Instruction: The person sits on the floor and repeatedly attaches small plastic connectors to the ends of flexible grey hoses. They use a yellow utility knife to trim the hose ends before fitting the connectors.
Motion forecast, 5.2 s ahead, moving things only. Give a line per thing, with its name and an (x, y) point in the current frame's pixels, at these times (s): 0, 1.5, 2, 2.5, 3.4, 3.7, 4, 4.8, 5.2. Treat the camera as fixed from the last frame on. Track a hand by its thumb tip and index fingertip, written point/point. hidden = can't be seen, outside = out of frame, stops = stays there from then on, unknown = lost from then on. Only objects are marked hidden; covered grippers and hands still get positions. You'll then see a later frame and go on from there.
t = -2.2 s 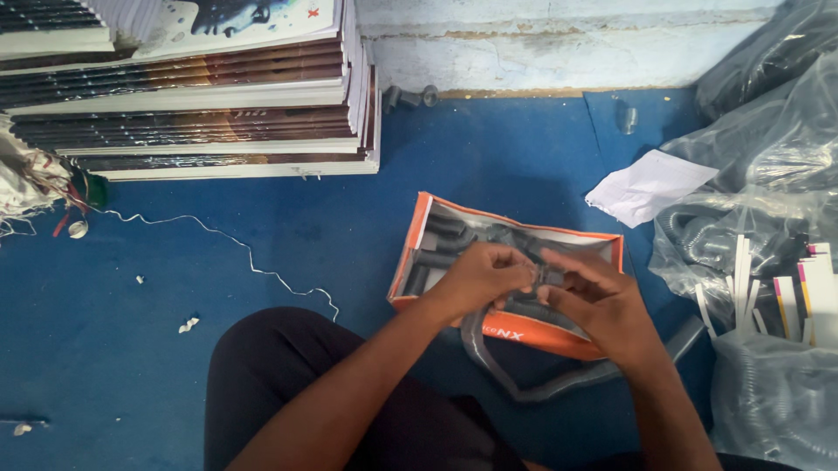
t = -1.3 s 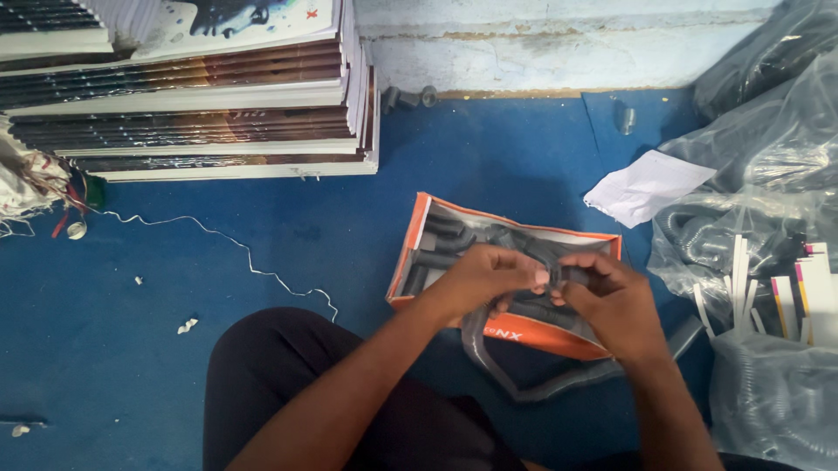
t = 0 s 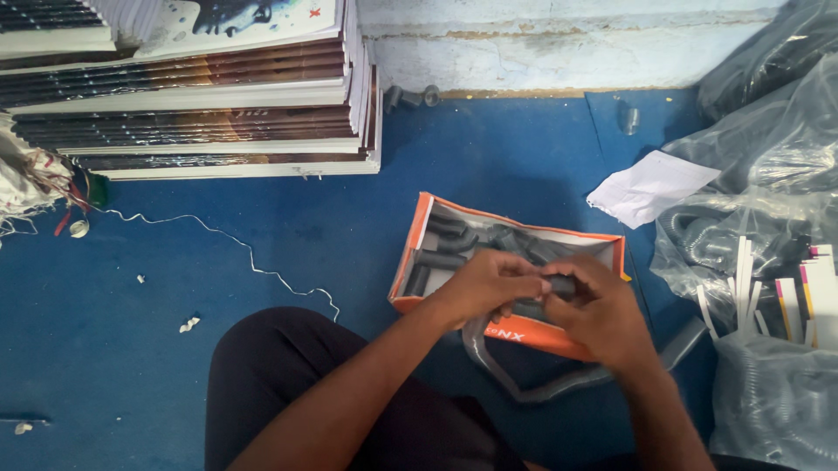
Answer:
dark grey plastic connector: (560, 285) (585, 277) (561, 283) (564, 289) (562, 283) (560, 287) (580, 280) (564, 286) (566, 285)
right hand: (544, 297)/(546, 270) (569, 289)/(570, 264) (547, 305)/(541, 264) (545, 300)/(546, 272) (545, 302)/(541, 261) (539, 300)/(541, 268) (559, 291)/(563, 266) (543, 305)/(538, 266) (543, 295)/(549, 269)

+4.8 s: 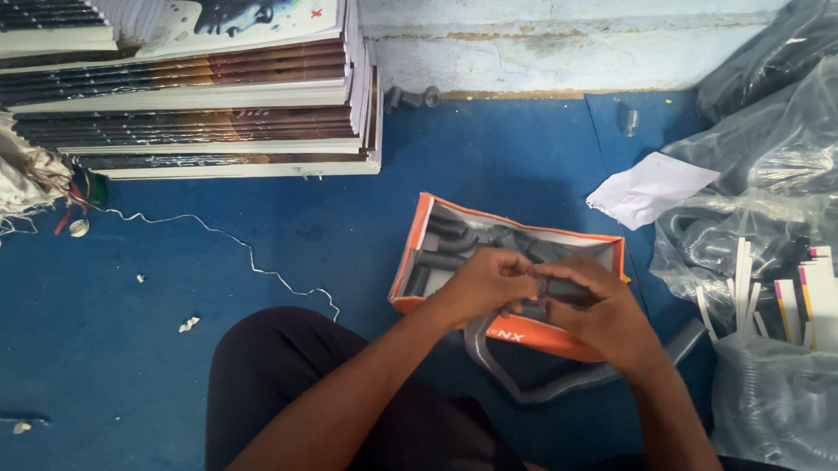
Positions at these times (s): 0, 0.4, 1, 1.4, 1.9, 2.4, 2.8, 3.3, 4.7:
dark grey plastic connector: (564, 288) (566, 287) (576, 282) (565, 291) (586, 284) (588, 280) (571, 285) (566, 292) (564, 295)
right hand: (543, 307)/(539, 268) (543, 296)/(550, 271) (556, 296)/(556, 268) (538, 306)/(538, 265) (568, 293)/(568, 263) (569, 290)/(570, 262) (553, 301)/(550, 269) (543, 305)/(543, 271) (536, 308)/(538, 275)

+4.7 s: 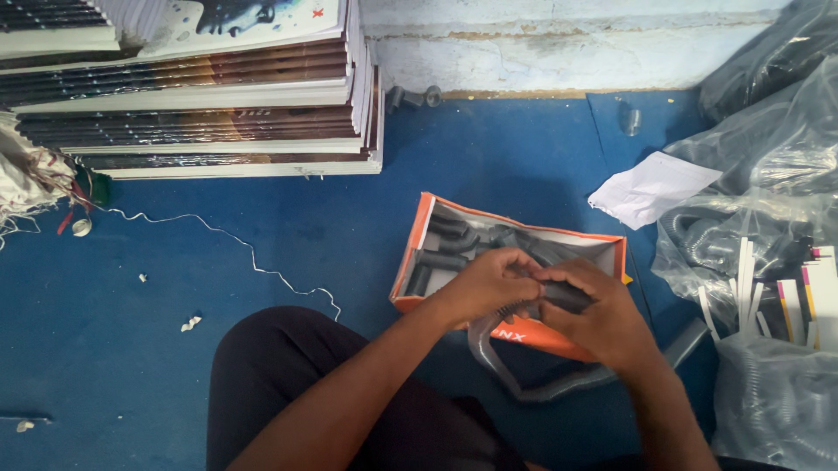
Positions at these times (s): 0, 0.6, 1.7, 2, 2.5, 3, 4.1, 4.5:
dark grey plastic connector: (564, 296) (586, 282) (584, 285) (584, 284) (562, 299) (577, 290) (576, 282) (576, 282)
left hand: (538, 291)/(540, 277) (537, 286)/(546, 268) (546, 290)/(547, 283) (542, 281)/(543, 294) (536, 290)/(536, 296) (550, 287)/(546, 276) (524, 262)/(524, 263) (524, 263)/(525, 263)
right hand: (536, 308)/(538, 275) (566, 295)/(568, 271) (566, 297)/(566, 271) (568, 296)/(566, 272) (537, 314)/(536, 280) (553, 300)/(550, 277) (622, 301)/(625, 294) (608, 309)/(613, 309)

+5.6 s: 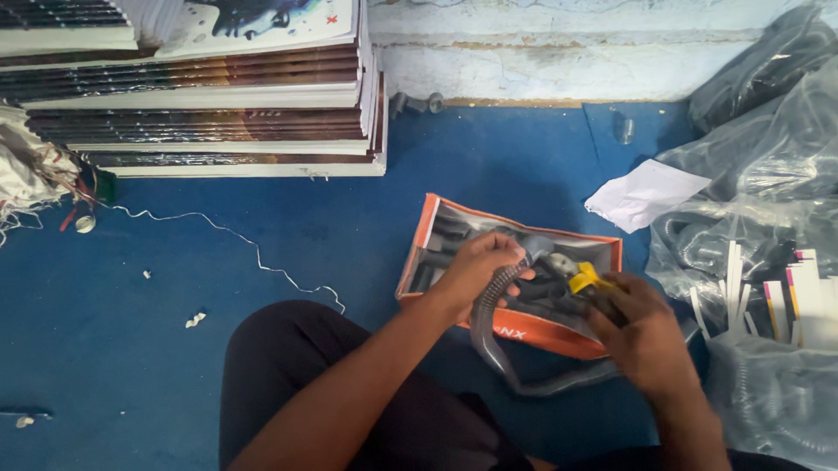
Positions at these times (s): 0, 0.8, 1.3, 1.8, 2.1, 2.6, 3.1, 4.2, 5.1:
grey corrugated flexible hose: (520, 389) (520, 385) (519, 385) (518, 383) (518, 384) (518, 386) (520, 387) (494, 370) (482, 375)
yellow and black cutter: (587, 280) (553, 288) (552, 283) (628, 262) (629, 272) (630, 279) (631, 281) (629, 274) (629, 274)
left hand: (518, 251)/(519, 252) (520, 255)/(520, 258) (514, 257)/(514, 258) (505, 257)/(502, 270) (501, 256)/(492, 267) (497, 257)/(486, 260) (499, 219)/(517, 251) (485, 192)/(518, 229) (503, 203)/(540, 229)
right hand: (584, 310)/(594, 288) (554, 318)/(565, 304) (546, 309)/(567, 307) (616, 281)/(625, 311) (623, 289)/(624, 308) (615, 291)/(619, 304) (624, 285)/(635, 277) (608, 394)/(614, 394) (538, 302)/(531, 268)

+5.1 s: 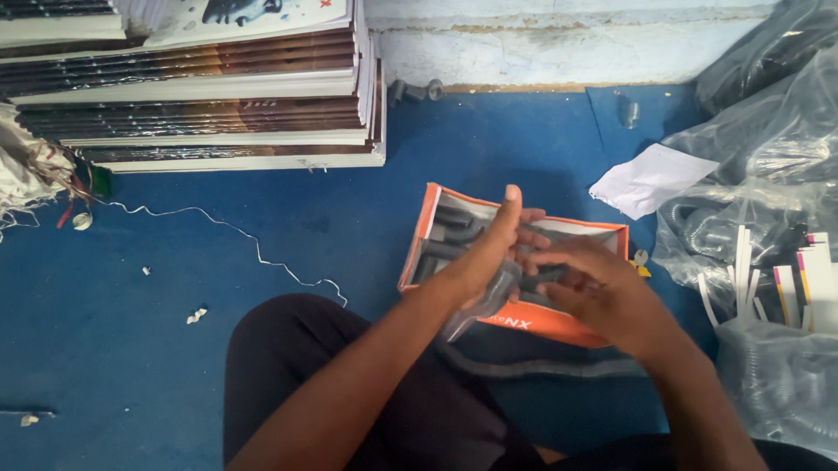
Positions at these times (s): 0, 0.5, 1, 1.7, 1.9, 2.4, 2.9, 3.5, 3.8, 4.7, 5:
left hand: (507, 193)/(546, 218) (561, 257)/(561, 252) (552, 258)/(551, 237) (552, 260)/(548, 250) (549, 254)/(549, 246) (541, 254)/(548, 243) (549, 255)/(547, 251) (539, 260)/(544, 254) (540, 265)/(540, 260) (545, 263)/(549, 266) (541, 265)/(543, 274)
right hand: (544, 294)/(537, 259) (583, 257)/(576, 252) (579, 249)/(573, 260) (563, 272)/(561, 261) (577, 264)/(571, 255) (589, 255)/(580, 253) (571, 265)/(565, 261) (565, 272)/(559, 267) (547, 285)/(553, 264) (573, 284)/(574, 252) (558, 296)/(552, 251)

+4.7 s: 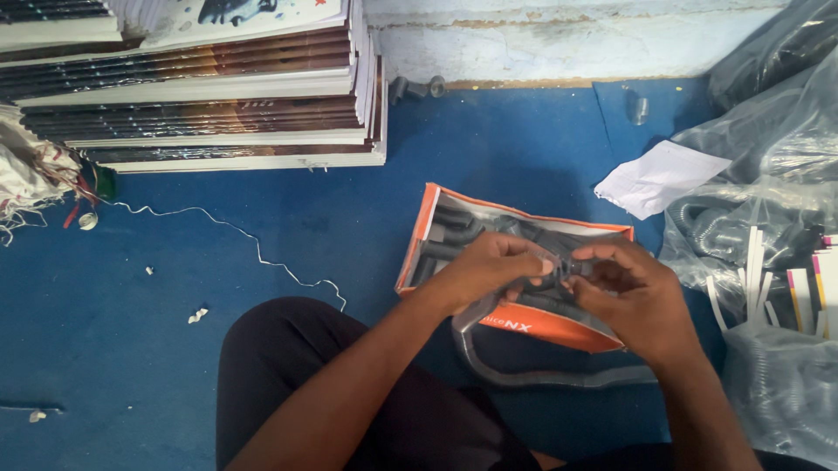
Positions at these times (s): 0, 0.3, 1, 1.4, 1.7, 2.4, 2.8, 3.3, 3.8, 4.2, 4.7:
right hand: (574, 288)/(576, 255) (559, 301)/(554, 254) (571, 289)/(568, 256) (568, 292)/(564, 256) (553, 301)/(550, 255) (574, 287)/(573, 259) (572, 294)/(567, 258) (558, 297)/(556, 262) (575, 286)/(575, 258) (562, 298)/(558, 258) (552, 297)/(557, 263)

